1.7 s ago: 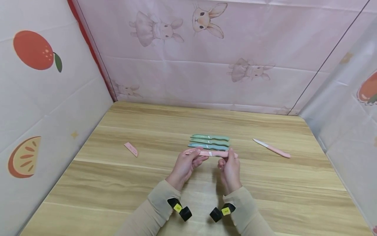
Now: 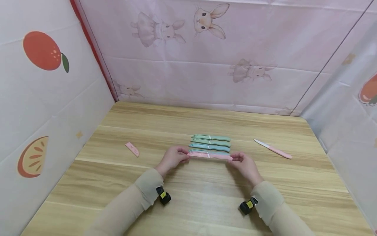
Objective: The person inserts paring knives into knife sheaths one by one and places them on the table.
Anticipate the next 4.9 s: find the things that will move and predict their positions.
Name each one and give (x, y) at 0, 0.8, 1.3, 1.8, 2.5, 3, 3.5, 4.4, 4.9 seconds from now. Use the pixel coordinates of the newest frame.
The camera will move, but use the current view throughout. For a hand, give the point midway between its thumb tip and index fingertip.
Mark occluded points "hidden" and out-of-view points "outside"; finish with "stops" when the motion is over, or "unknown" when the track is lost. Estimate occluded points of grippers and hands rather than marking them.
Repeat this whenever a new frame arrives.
pink knife sheath: (133, 149) (133, 149) (135, 150) (137, 151) (143, 149) (168, 154) (191, 153) (200, 151) (200, 151)
pink paring knife with silver blade: (273, 149) (273, 149) (273, 149) (272, 148) (274, 149) (273, 145) (261, 146) (233, 153) (229, 153)
left hand: (187, 156) (184, 159) (145, 148) (137, 153) (140, 150) (169, 149) (184, 146) (194, 146) (193, 146)
right hand: (226, 159) (225, 161) (243, 155) (272, 147) (277, 155) (269, 146) (265, 143) (239, 147) (234, 148)

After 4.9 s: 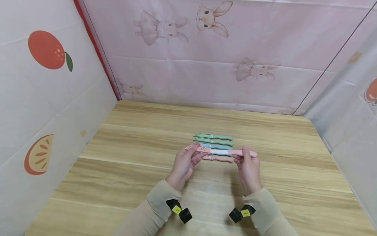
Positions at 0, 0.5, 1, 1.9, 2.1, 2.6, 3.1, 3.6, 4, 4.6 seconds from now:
pink paring knife with silver blade: (232, 152) (228, 152) (224, 152) (221, 153) (220, 153) (219, 153) (218, 153) (217, 153) (217, 154) hidden
right hand: (236, 147) (233, 147) (231, 148) (229, 149) (228, 149) (227, 150) (226, 151) stops

